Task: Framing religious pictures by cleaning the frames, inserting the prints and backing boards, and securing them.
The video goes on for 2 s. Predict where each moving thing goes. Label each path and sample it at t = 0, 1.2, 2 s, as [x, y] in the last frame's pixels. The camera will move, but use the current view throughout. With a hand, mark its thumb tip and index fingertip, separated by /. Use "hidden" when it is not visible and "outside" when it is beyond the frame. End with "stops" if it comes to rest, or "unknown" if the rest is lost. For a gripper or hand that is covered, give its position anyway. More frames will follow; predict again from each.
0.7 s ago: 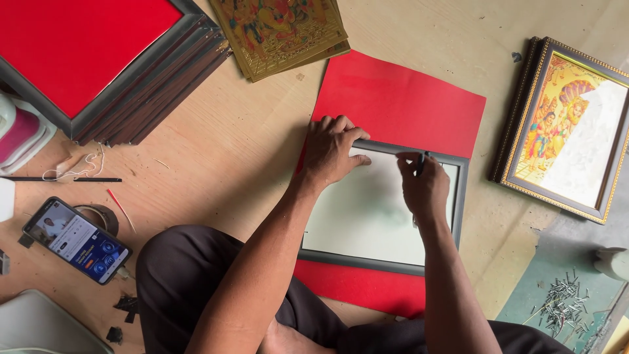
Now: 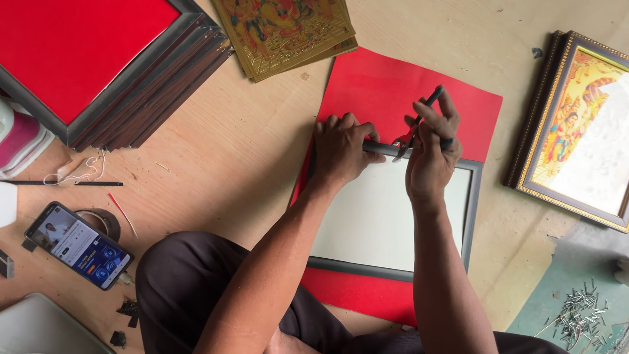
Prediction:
black-handled pliers: [414, 135] [384, 137] [489, 318]
left hand: [383, 161]/[372, 141] [370, 147]/[365, 140] [382, 147]/[374, 133]
right hand: [428, 125]/[417, 108] [384, 157]/[412, 96] [551, 295]/[530, 261]

